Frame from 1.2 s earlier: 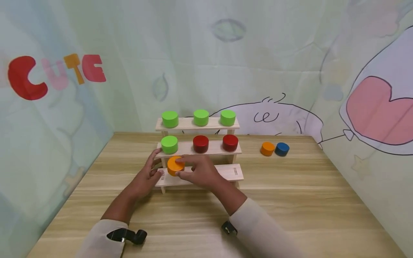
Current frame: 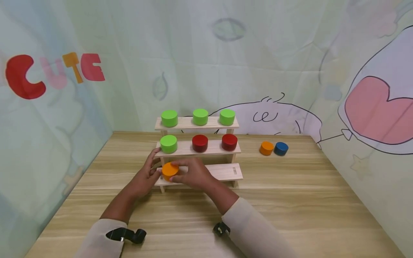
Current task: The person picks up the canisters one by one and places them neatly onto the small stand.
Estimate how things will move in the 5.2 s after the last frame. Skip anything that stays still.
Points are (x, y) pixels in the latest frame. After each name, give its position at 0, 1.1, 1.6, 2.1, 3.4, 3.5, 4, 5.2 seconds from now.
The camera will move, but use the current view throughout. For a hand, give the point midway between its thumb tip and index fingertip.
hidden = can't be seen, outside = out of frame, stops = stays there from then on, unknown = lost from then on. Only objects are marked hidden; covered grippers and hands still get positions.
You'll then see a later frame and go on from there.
right hand: (164, 171) (187, 175) (217, 183) (250, 171) (262, 144) (261, 145) (259, 147) (259, 141)

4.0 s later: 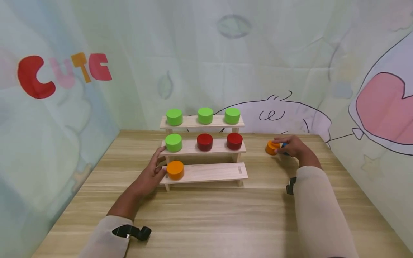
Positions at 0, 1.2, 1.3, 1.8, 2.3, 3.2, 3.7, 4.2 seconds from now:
orange round canister: (272, 148) (273, 142) (271, 141) (266, 144) (266, 146) (244, 156) (217, 161) (205, 164)
right hand: (265, 146) (265, 141) (265, 140) (260, 142) (260, 145) (239, 154) (212, 159) (199, 163)

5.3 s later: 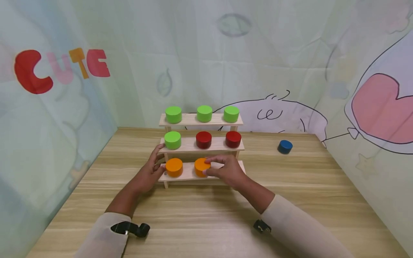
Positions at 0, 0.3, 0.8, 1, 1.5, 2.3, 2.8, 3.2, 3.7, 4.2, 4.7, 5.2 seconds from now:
right hand: (196, 166) (196, 166) (197, 167) (198, 167) (210, 166) (239, 151) (262, 142) (267, 137) (273, 134) (281, 136) (278, 142) (275, 145)

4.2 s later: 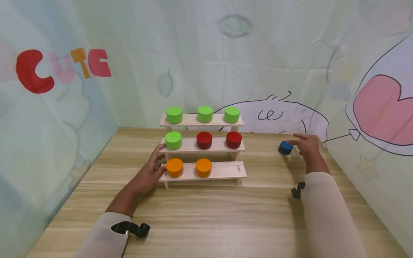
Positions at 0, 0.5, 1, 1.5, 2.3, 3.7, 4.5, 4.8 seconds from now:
blue round canister: (285, 148) (285, 148) (285, 148) (285, 148) (286, 137) (262, 128) (243, 150) (238, 159)
right hand: (282, 137) (279, 142) (276, 145) (276, 144) (277, 134) (254, 127) (236, 148) (229, 156)

